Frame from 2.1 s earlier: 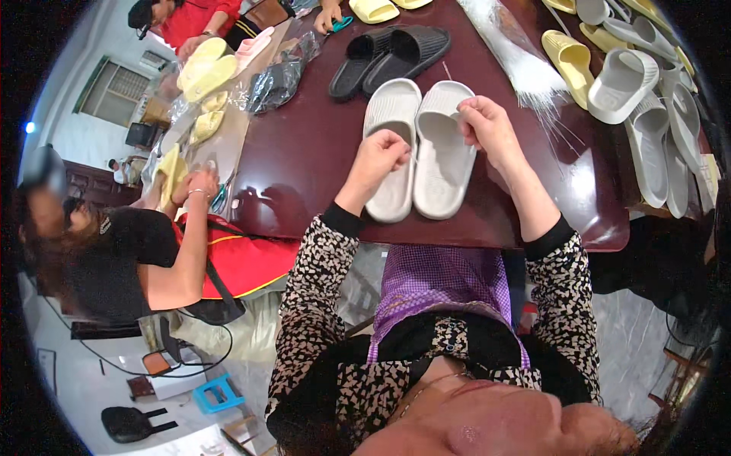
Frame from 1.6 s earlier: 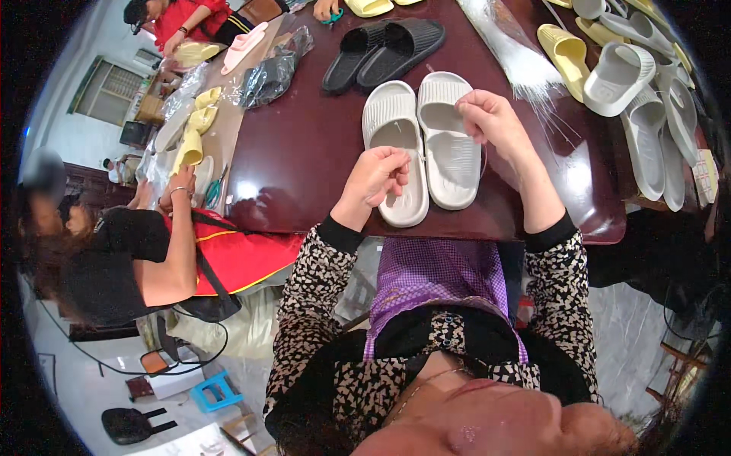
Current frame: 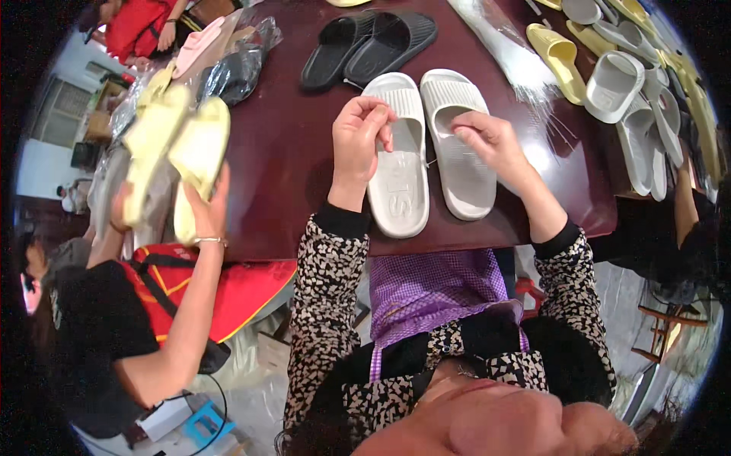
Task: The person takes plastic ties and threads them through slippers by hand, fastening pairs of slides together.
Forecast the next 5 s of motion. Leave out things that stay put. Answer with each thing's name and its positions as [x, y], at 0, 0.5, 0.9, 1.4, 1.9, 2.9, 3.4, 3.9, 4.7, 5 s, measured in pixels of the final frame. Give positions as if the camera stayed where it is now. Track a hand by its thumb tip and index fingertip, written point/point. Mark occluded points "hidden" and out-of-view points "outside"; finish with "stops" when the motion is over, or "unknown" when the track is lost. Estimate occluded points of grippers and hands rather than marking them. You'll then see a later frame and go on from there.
pair of light grey slides: [429, 148] [453, 151] [534, 112] [639, 78] [635, 69] stops
thin clear plastic tie: [363, 91] [376, 94] [386, 151] [392, 155] [389, 168] [400, 148] [413, 143] [414, 148] [415, 149] [416, 135]
left hand: [382, 108]/[386, 107] [379, 102]/[383, 101] [354, 101]/[362, 103] [385, 118]/[388, 118] [378, 117]/[383, 118] [405, 137]/[409, 138] [410, 144]/[411, 146] [412, 146]/[413, 149] [409, 141]/[410, 144] [402, 139]/[403, 141]
right hand: [455, 139]/[452, 128] [439, 134]/[456, 132] [533, 99]/[541, 91] [654, 83]/[657, 80] [559, 55]/[554, 42] [420, 122]/[415, 122] [432, 112]/[427, 113] [420, 130]/[413, 128] [424, 125]/[420, 129] [435, 115]/[430, 118]

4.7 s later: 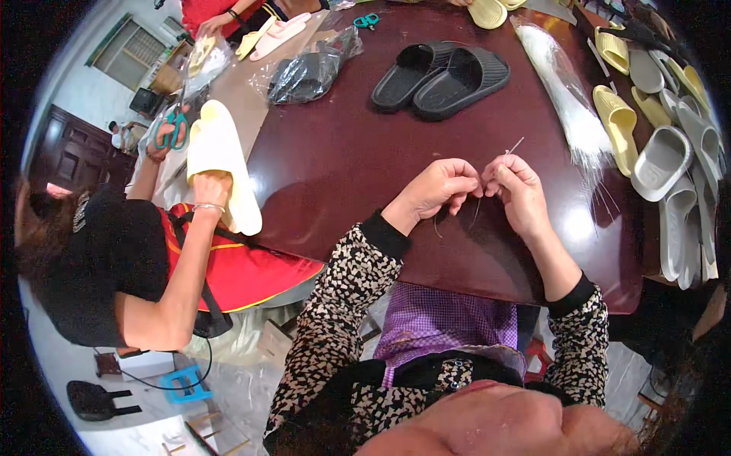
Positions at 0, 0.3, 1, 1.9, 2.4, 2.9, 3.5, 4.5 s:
thin clear plastic tie: [482, 189] [486, 175] [491, 171] [490, 170] [501, 195] [511, 207] [519, 200] [527, 149]
pair of yellow slides: [219, 160] [219, 160] [219, 160] [219, 160] [219, 160] [442, 111] [462, 114] [495, 182]
left hand: [478, 180]/[478, 183] [471, 175]/[471, 178] [463, 179]/[465, 182] [462, 188]/[464, 191] [454, 169]/[459, 169] [401, 98]/[393, 92] [457, 95]/[448, 93] [517, 163]/[517, 160]
right hand: [497, 166]/[492, 169] [511, 158]/[505, 159] [518, 152]/[517, 149] [513, 149]/[511, 148] [522, 150]/[515, 148] [519, 141]/[514, 139] [530, 135]/[525, 131] [535, 134]/[530, 127]

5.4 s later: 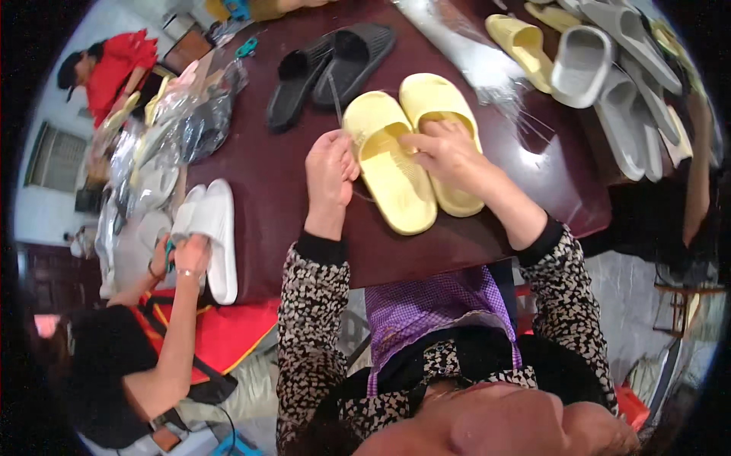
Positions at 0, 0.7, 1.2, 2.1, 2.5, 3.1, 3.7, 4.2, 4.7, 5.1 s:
thin clear plastic tie: [342, 128] [325, 165] [304, 150] [310, 152] [333, 164] [336, 168] [365, 248] [428, 267] [366, 251] [364, 222]
pair of yellow slides: [413, 150] [438, 149] [444, 145] [567, 83] [607, 82] [616, 68] [602, 101] stops
pair of off-white slides: [208, 234] [208, 234] [208, 234] [208, 234] [208, 234] [208, 234] [208, 234] [208, 234] [208, 234] [391, 162]
left hand: [344, 133]/[350, 134] [314, 134]/[318, 136] [296, 136]/[295, 154] [310, 152]/[314, 154] [334, 169]/[335, 170] [336, 170]/[339, 171] [385, 202]/[386, 204] [415, 273]/[417, 272] [386, 234]/[389, 234] [362, 164]/[364, 165]
right hand: [417, 155]/[411, 145] [427, 138]/[427, 131] [433, 124]/[442, 122] [567, 53]/[567, 46] [613, 66]/[615, 72] [620, 60]/[630, 58] [563, 71]/[562, 60] [424, 159]/[419, 154] [454, 134]/[454, 126] [442, 142]/[439, 132]

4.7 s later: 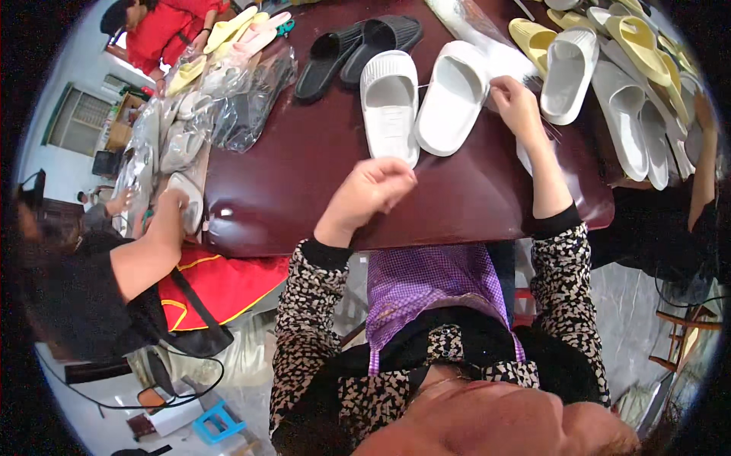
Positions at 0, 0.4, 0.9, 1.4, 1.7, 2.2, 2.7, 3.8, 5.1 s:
thin clear plastic tie: [383, 205] [383, 178] [384, 187] [391, 188] [373, 176] [378, 174] [379, 178] [358, 177] [375, 183]
pair of off-white slides: [423, 105] [423, 105] [425, 107] [439, 127] [441, 130] [440, 130] [456, 124] [602, 84] [616, 72]
left hand: [412, 185]/[415, 185] [389, 105]/[391, 108] [374, 98]/[376, 98] [385, 104]/[383, 104] [378, 107]/[377, 107] [379, 105]/[379, 105] [377, 105]/[377, 105] [359, 119]/[359, 117] [371, 120]/[370, 122]
right hand: [497, 89]/[497, 83] [483, 96]/[480, 83] [479, 93]/[474, 82] [477, 102]/[473, 93] [480, 93]/[480, 88] [436, 117]/[452, 106] [450, 102]/[460, 102] [599, 67]/[607, 64] [616, 77]/[619, 65]

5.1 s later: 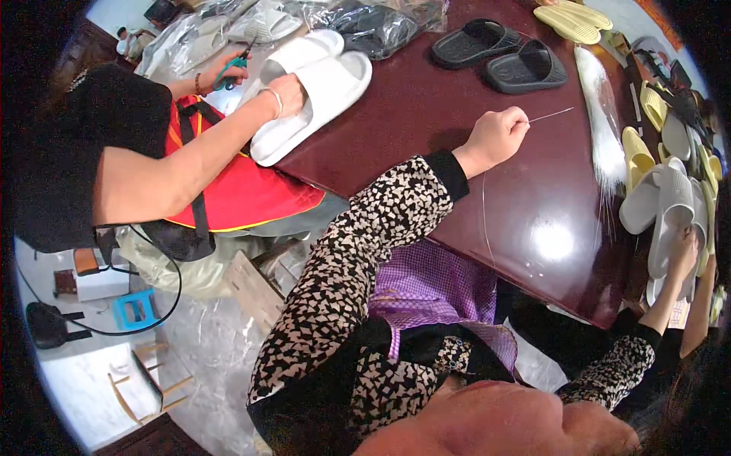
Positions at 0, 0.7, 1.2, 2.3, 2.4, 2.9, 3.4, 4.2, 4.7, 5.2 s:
thin clear plastic tie: [484, 182] [489, 183] [529, 146] [566, 152] [560, 151] [563, 149] [570, 133] [590, 115] [566, 121] [571, 122]
pair of off-white slides: [676, 222] [680, 240] [675, 211] stops
pair of pale grey slides: [311, 91] [311, 91] [311, 91] [311, 91] [311, 91] [311, 91] [311, 91] [530, 147] [536, 157] [537, 152]
left hand: [526, 124]/[522, 124] [526, 129]/[524, 132] [533, 143]/[534, 145] [522, 149]/[523, 151] [520, 153]/[521, 155] [512, 146]/[511, 148] [499, 94]/[497, 88] [544, 136]/[548, 130] [549, 149]/[552, 145] [558, 152]/[550, 149]
right hand: [685, 233]/[692, 226] [671, 241]/[682, 233] [566, 160]/[565, 147] [581, 120]/[572, 121] [578, 120]/[569, 120] [578, 122]/[570, 120] [578, 130]/[570, 127] [591, 124]/[584, 122] [570, 127]/[566, 127] [573, 129]/[568, 127]

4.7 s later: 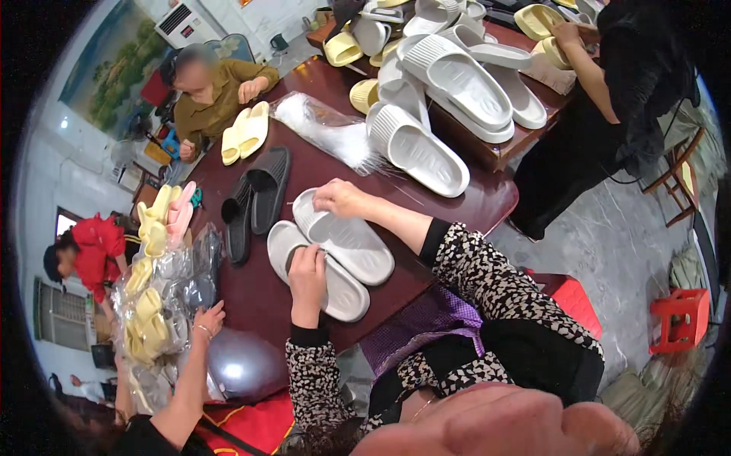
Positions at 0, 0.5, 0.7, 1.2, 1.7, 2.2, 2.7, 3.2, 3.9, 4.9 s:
thin clear plastic tie: [311, 205] [311, 205] [311, 205] [314, 226] [312, 230] [305, 236] [300, 235] [303, 229] [309, 225] [253, 257]
left hand: [321, 254]/[319, 248] [326, 246]/[320, 255] [328, 243]/[325, 253] [324, 244]/[324, 245] [312, 241]/[309, 231] [313, 255]/[310, 245] [309, 261]/[305, 254] [317, 246]/[317, 244] [310, 235]/[302, 229] [248, 255]/[254, 264]
right hand: [317, 204]/[317, 205] [317, 209]/[315, 210] [319, 206]/[317, 206] [310, 216]/[305, 214] [308, 225]/[303, 224] [308, 223]/[303, 220] [308, 223]/[301, 221] [312, 223]/[305, 220] [318, 221]/[312, 222] [324, 256]/[317, 251]

